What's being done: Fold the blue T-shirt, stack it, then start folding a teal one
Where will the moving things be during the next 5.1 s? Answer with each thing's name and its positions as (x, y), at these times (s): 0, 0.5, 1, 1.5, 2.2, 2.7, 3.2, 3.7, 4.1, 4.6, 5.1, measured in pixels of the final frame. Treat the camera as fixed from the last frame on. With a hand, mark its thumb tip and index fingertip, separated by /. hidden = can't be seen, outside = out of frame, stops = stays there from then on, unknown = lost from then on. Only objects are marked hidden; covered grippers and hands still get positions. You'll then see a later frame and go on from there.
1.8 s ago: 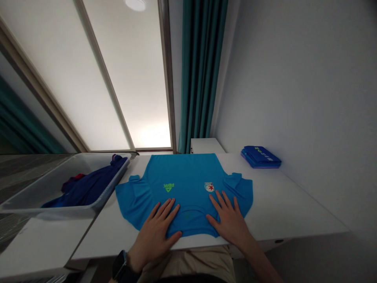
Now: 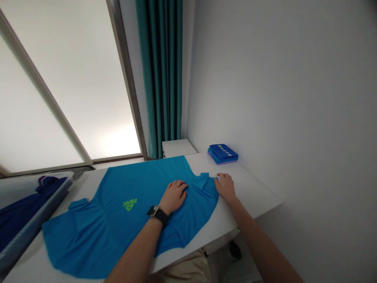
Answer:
left hand: (185, 191)/(189, 187) (185, 191)/(189, 187) (195, 200)/(195, 188) (195, 200)/(193, 187) (212, 218)/(207, 196) (201, 185)/(202, 185) (193, 173)/(197, 173) (197, 176)/(199, 174) (196, 176)/(200, 176) (196, 176)/(198, 176) (195, 176)/(195, 177)
right hand: (216, 178)/(217, 175) (232, 187)/(231, 182) (227, 183)/(223, 179) (197, 192)/(197, 181) (203, 190)/(203, 179) (202, 190)/(202, 180) (202, 190)/(201, 178) (210, 170)/(205, 167) (206, 169)/(203, 169) stops

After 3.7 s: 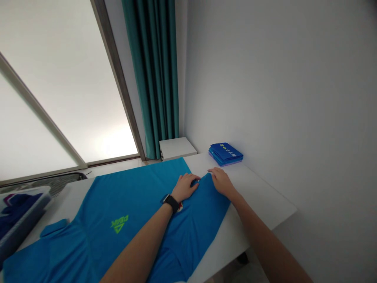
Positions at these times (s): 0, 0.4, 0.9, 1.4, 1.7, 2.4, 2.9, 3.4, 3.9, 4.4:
left hand: (198, 184)/(201, 181) (198, 183)/(201, 182) (197, 183)/(200, 183) (196, 183)/(196, 184) (196, 183)/(196, 184) (196, 182)/(196, 183) (195, 182)/(197, 182) (196, 182)/(197, 182) (195, 173)/(198, 172) (170, 187)/(173, 189)
right hand: (213, 175)/(207, 171) (208, 172)/(205, 172) (207, 173)/(204, 173) (208, 172)/(206, 171) (201, 178)/(198, 170) (212, 174)/(208, 168) (228, 177)/(223, 176) (233, 184)/(234, 186) (232, 185)/(231, 186) (227, 184)/(223, 180)

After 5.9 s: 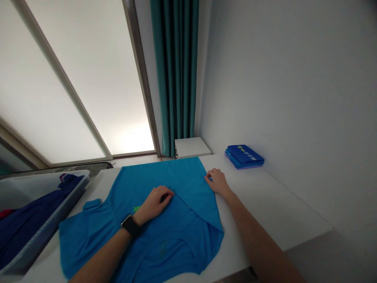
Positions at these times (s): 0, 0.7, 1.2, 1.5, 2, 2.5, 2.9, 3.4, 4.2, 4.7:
left hand: (172, 195)/(174, 197) (173, 193)/(175, 194) (198, 174)/(199, 172) (199, 174)/(198, 175) (197, 173)/(198, 168) (180, 188)/(182, 187) (180, 191)/(177, 195) (172, 190)/(170, 193) (171, 189)/(172, 188) (217, 227)/(216, 228)

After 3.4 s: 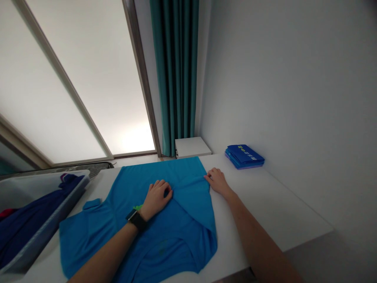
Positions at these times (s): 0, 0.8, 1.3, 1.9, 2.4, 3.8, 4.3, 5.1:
left hand: (171, 191)/(169, 193) (170, 190)/(171, 188) (215, 228)/(214, 228) (218, 250)/(216, 243) (215, 244)/(223, 237) (198, 173)/(198, 172) (210, 196)/(215, 185) (196, 171)/(196, 170)

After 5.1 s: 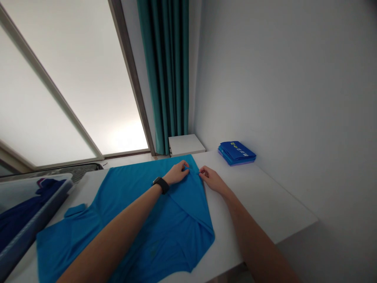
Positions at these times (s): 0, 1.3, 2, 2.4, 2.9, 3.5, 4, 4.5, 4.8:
left hand: (189, 170)/(189, 169) (171, 184)/(178, 177) (170, 185)/(177, 184) (170, 184)/(177, 183) (178, 190)/(183, 184) (178, 190)/(182, 180) (178, 191)/(183, 183) (186, 200)/(188, 184) (186, 203)/(188, 185)
right hand: (200, 174)/(200, 175) (200, 175)/(197, 175) (200, 173)/(196, 172) (190, 186)/(188, 174) (199, 177)/(194, 170) (206, 233)/(201, 230) (214, 238)/(212, 241) (204, 212)/(197, 204) (201, 226)/(195, 205)

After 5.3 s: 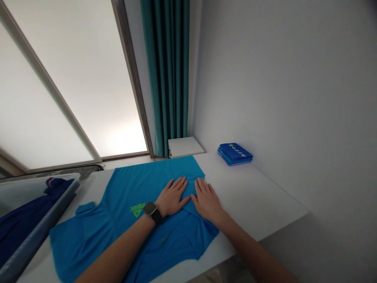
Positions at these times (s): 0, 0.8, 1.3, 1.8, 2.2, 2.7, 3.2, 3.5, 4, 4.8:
left hand: (190, 197)/(190, 182) (176, 182)/(179, 175) (179, 187)/(181, 178) unknown
right hand: (193, 194)/(194, 181) (190, 198)/(194, 183) (183, 189)/(189, 176) (191, 197)/(197, 181) (195, 193)/(199, 179) (206, 189)/(201, 177) (196, 195)/(199, 180) (195, 202)/(195, 185) (200, 225)/(197, 199) (200, 214)/(197, 198)

